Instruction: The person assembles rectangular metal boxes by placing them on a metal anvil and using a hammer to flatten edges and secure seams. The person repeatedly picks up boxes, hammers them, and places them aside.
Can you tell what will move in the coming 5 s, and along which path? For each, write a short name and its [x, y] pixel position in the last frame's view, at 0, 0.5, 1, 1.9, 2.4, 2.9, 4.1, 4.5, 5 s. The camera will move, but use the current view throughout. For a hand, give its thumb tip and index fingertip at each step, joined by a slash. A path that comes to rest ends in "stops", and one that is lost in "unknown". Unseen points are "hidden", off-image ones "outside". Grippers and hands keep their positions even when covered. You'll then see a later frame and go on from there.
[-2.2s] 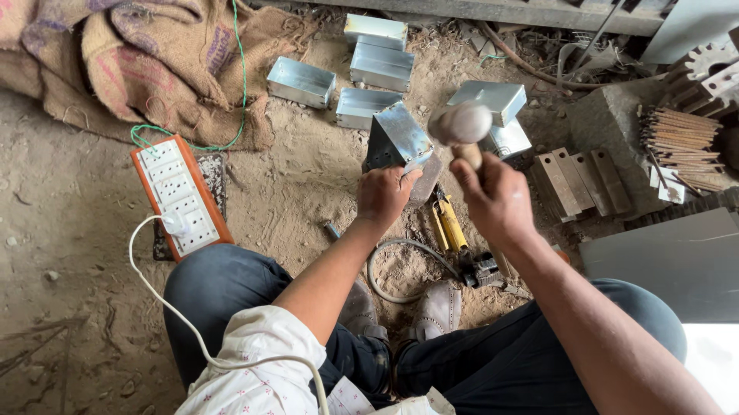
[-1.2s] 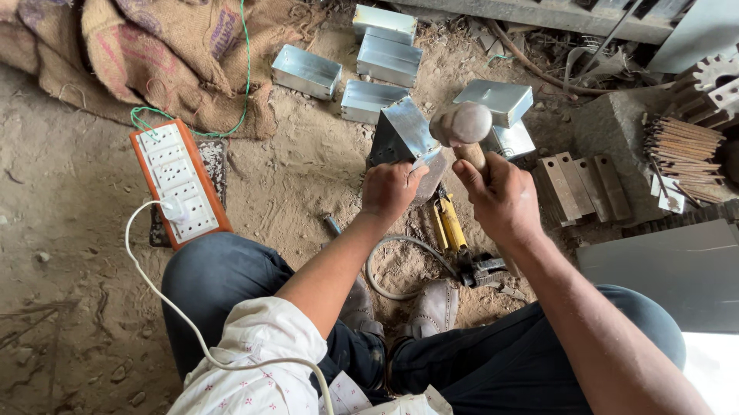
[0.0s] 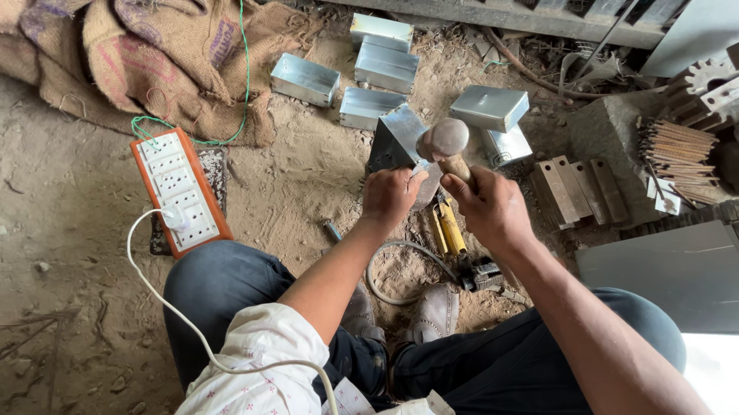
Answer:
wooden-handled hammer: [457, 171] [455, 177] [499, 150] [480, 185] [464, 191] [464, 172] [483, 173] stops
rectangular metal box: [401, 141] [398, 139] [405, 138] [398, 189] [396, 188] [395, 189] [414, 176] [404, 201] [382, 172]
left hand: [424, 173]/[414, 181] [421, 173]/[414, 178] [422, 168]/[417, 175] [412, 182]/[404, 174] [413, 183]/[406, 172] [413, 185]/[404, 177] [435, 212]/[435, 202] [404, 178]/[411, 155] [379, 167]/[393, 146]
right hand: [451, 177]/[459, 189] [439, 187]/[460, 197] [485, 156]/[486, 181] [469, 186]/[464, 192] [459, 189]/[460, 205] [456, 174]/[457, 194] [463, 175]/[466, 185] [449, 188]/[461, 180] [463, 176]/[465, 185]

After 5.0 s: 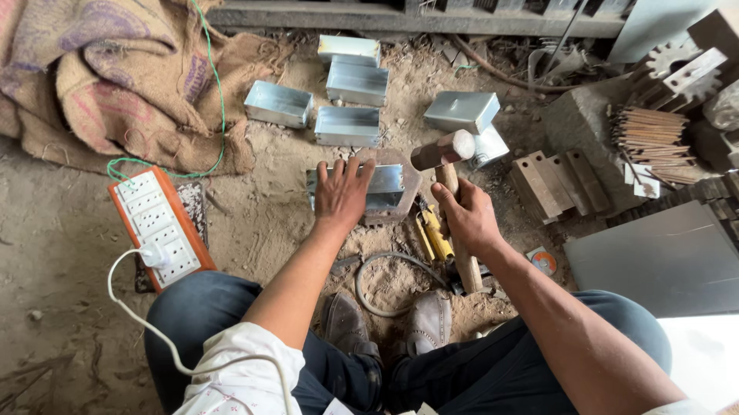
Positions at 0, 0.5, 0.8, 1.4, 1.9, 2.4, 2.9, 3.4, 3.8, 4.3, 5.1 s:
wooden-handled hammer: [449, 183] [441, 193] [437, 187] [433, 196] [438, 174] [438, 177] [442, 175] [449, 180] [450, 185] [428, 197] [434, 186]
left hand: [356, 185]/[368, 163] [354, 186]/[372, 160] [355, 187]/[374, 161] [358, 188]/[376, 163] [357, 187]/[376, 162] [358, 189]/[374, 164] [368, 205]/[364, 154] [382, 167]/[371, 171] [375, 158]/[368, 152] [372, 165]/[371, 158] [379, 170]/[372, 165]
right hand: [435, 188]/[441, 195] [430, 200]/[437, 205] [428, 196]/[436, 200] [426, 199]/[436, 204] [426, 185]/[436, 192] [424, 187]/[434, 197] [428, 187]/[439, 196] [433, 186]/[443, 200] [436, 188]/[437, 200] [424, 196]/[430, 208] [422, 192]/[433, 211]

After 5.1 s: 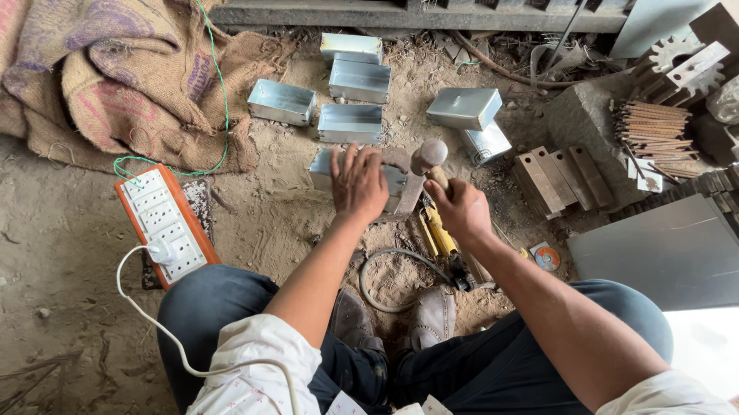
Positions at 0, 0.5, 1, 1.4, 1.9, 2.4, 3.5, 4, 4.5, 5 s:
wooden-handled hammer: [439, 180] [434, 271] [430, 286] [431, 291] [422, 289] [425, 289] [429, 290] [427, 290] [434, 295] [435, 294]
rectangular metal box: [359, 180] [346, 200] [386, 178] [385, 178] [387, 178] [397, 182] stops
steel chisel: [351, 258] [351, 258] [351, 258] [351, 258] [351, 258] [353, 258] [381, 146] [398, 149] [394, 150] [393, 152]
left hand: [383, 164]/[376, 159] [335, 186]/[301, 182] [366, 185]/[349, 148] [371, 180]/[354, 151] [367, 179]/[355, 168] [344, 256]/[346, 253] [386, 141]/[371, 135] [406, 160]/[395, 142] [402, 156]/[391, 147] [405, 164]/[395, 145]
right hand: [427, 186]/[438, 205] [431, 277]/[452, 279] [438, 292]/[446, 292] [433, 296]/[435, 289] [427, 296]/[431, 290] [445, 299]/[427, 285] [460, 293]/[415, 296] [459, 292]/[410, 295] [445, 316]/[445, 287] [468, 322]/[444, 286]

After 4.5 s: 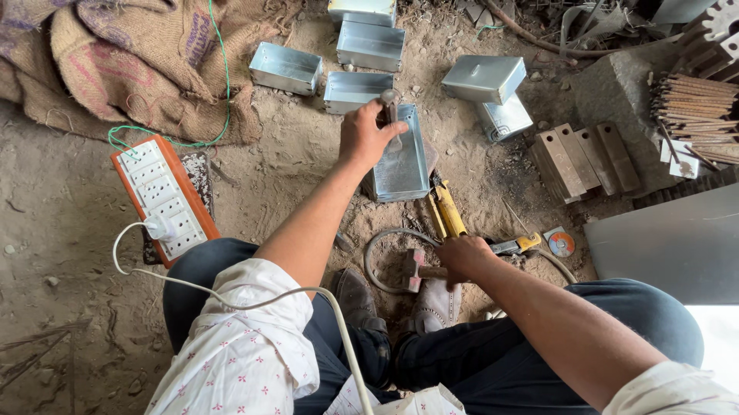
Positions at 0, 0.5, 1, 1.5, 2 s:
wooden-handled hammer: [434, 272] [436, 271] [425, 266] [514, 161] [505, 122]
left hand: [404, 127]/[392, 117] [407, 135]/[396, 115] [401, 136]/[394, 117] [403, 137]/[390, 132] [404, 140]/[392, 130]
right hand: [444, 293]/[446, 264] [469, 299]/[445, 263] [444, 272]/[410, 269] [517, 183]/[521, 188] [486, 155]/[493, 153]

